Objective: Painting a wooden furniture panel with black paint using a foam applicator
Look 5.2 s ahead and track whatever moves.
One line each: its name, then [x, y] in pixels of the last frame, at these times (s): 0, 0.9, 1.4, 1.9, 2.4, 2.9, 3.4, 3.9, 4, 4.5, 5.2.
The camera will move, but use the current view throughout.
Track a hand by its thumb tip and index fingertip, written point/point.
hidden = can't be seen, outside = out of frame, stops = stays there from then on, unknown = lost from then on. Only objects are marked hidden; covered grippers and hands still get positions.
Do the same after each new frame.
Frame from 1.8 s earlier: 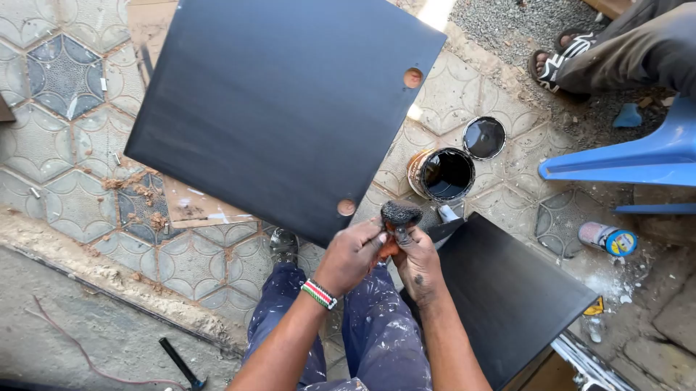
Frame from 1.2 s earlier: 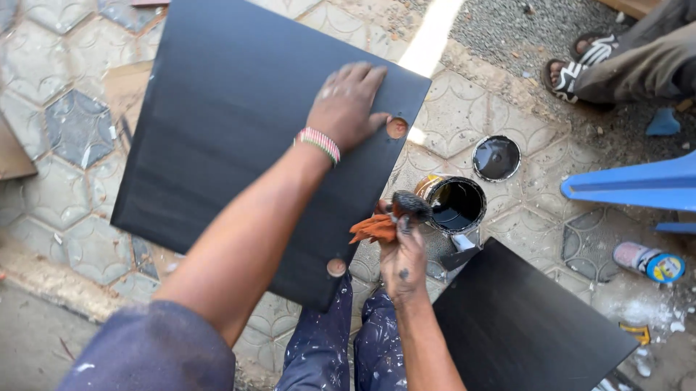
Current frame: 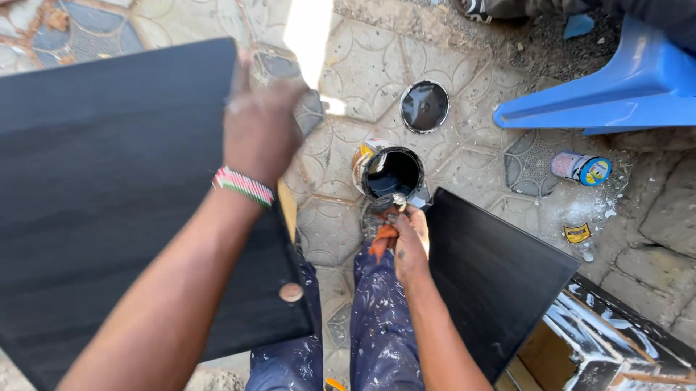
black panel with two hinge holes: [130, 212] [300, 226] [300, 226] [300, 226] [300, 226] [300, 226] [300, 226] [300, 226] [300, 226] hidden hidden
foam applicator with orange cloth: [383, 217] [445, 190] [427, 167] [429, 181] [443, 183] [442, 183] [445, 176] [415, 182] [401, 178] [399, 156] [399, 174]
open can of black paint: [388, 174] [388, 174] [393, 175] [389, 177] [398, 180] [395, 172] [402, 170] [393, 161] stops
left hand: [272, 109]/[308, 91] [390, 206]/[369, 199] [390, 196]/[365, 190] [381, 205]/[356, 185] [382, 217]/[364, 192] [383, 206]/[367, 179] [389, 200]/[370, 181] [404, 242]/[390, 222] [397, 224]/[383, 206] [384, 210]/[372, 197] [382, 209]/[372, 200]
right hand: [394, 218]/[396, 209] [436, 192]/[447, 186] [419, 166]/[421, 171] [424, 182]/[421, 180] [440, 183]/[436, 182] [437, 187]/[433, 182] [442, 178]/[439, 171] [408, 189]/[422, 173] [401, 179]/[406, 173] [398, 158]/[398, 162] [403, 167]/[404, 169]

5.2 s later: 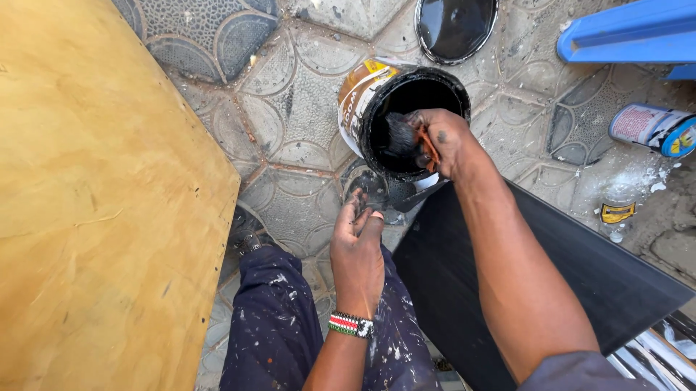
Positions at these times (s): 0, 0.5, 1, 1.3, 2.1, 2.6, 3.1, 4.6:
foam applicator with orange cloth: [405, 137] [406, 157] [407, 164] [400, 164] [59, 345] outside hidden hidden
left hand: [381, 216]/[361, 190] [377, 220]/[359, 195] [384, 225]/[382, 207] [385, 217]/[396, 235] unknown
right hand: [413, 126]/[413, 130] [403, 145]/[409, 149] [403, 152]/[401, 152] [400, 151]/[401, 157] [57, 286]/[55, 271] [180, 367]/[198, 345] unknown

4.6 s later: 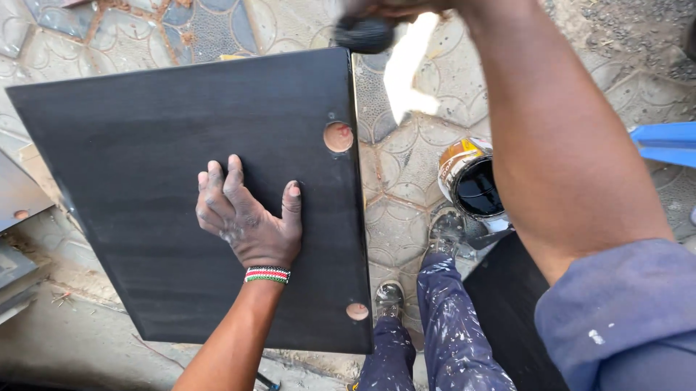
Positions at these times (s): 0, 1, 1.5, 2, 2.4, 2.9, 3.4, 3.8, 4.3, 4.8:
black panel with two hinge holes: [207, 206] [227, 218] [261, 226] [254, 245] [245, 248] [236, 234] [208, 216] [223, 222] [273, 247] [245, 249]
foam applicator with orange cloth: [367, 30] [368, 226] [387, 214] [386, 327] [380, 232] [388, 319] [379, 302] [370, 285] [418, 330] [399, 309]
left hand: [300, 184]/[235, 158] [305, 186]/[246, 165] [299, 184]/[251, 165] [334, 212]/[279, 183] [336, 220]/[281, 188] [333, 221]/[279, 189] [329, 226]/[282, 190] [326, 224]/[284, 184] [329, 226]/[286, 187] [323, 213]/[282, 183]
right hand: [371, 41]/[373, 36] [382, 232]/[374, 233] [388, 217]/[395, 223] [395, 321]/[395, 321] [385, 233]/[389, 220] [393, 317]/[394, 317] unknown

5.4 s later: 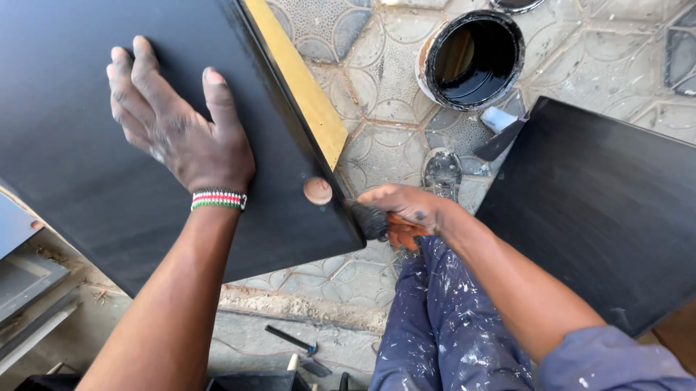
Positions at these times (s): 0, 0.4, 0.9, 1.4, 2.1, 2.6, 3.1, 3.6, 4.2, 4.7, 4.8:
black panel with two hinge holes: [152, 119] [135, 110] [130, 124] [124, 126] [125, 113] [138, 125] [150, 139] [155, 153] [121, 112] [134, 114] [128, 107]
foam applicator with orange cloth: [378, 223] [362, 178] outside outside [378, 244] [410, 239] outside [240, 21] [380, 174] outside outside
left hand: [211, 73]/[139, 42] [224, 75]/[148, 46] [233, 77]/[150, 46] [226, 75]/[147, 46] [216, 76]/[146, 47] [219, 80]/[142, 48] [226, 84]/[142, 45] [199, 78]/[138, 41] [214, 80]/[134, 36] [216, 72]/[139, 34] [216, 72]/[139, 36]
right hand: [372, 206]/[358, 208] [343, 158]/[335, 168] outside outside [381, 243]/[383, 241] [409, 226]/[409, 225] outside [250, 27]/[258, 22] [382, 164]/[380, 154] outside outside

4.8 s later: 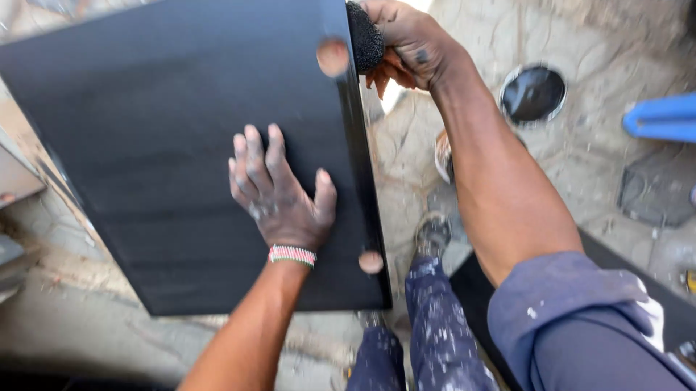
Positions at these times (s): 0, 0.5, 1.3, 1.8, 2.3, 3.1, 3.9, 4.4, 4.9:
black panel with two hinge holes: [212, 157] [230, 191] [244, 225] [238, 226] [196, 214] [175, 222] [334, 221] stops
foam applicator with orange cloth: [368, 43] [399, 299] [326, 378] [317, 352] [365, 330] [472, 234] [480, 162] [474, 174] [480, 158]
left hand: [326, 174]/[273, 134] [316, 169]/[273, 131] [187, 299]/[140, 305] [177, 292]/[132, 304] [140, 305]/[165, 340] [353, 321]/[350, 336] [442, 239]/[437, 223] [442, 231]/[442, 220] [457, 234]/[457, 220]
right hand: [352, 50]/[349, 54] [390, 287]/[395, 296] [326, 367]/[319, 351] [316, 345]/[318, 331] [380, 325]/[353, 313] [481, 225]/[475, 226] [482, 157]/[487, 159] [482, 165]/[475, 167] [481, 163]/[481, 166]

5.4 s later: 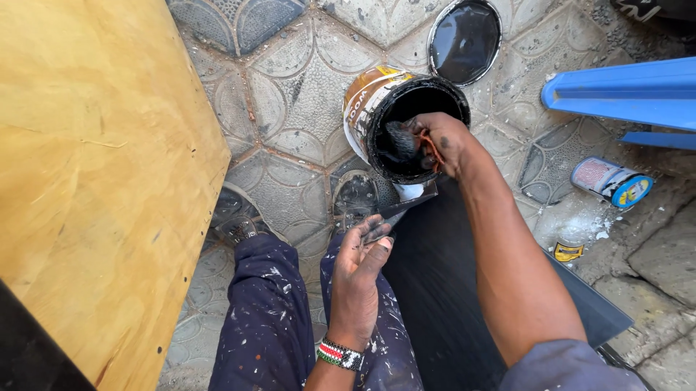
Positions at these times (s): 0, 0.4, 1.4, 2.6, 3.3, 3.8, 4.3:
foam applicator with orange cloth: [407, 141] [398, 165] [406, 173] [241, 302] [172, 347] hidden outside
right hand: [416, 128]/[413, 136] [400, 151]/[406, 160] [406, 158]/[409, 169] [265, 298]/[265, 258] [167, 308]/[183, 285] unknown

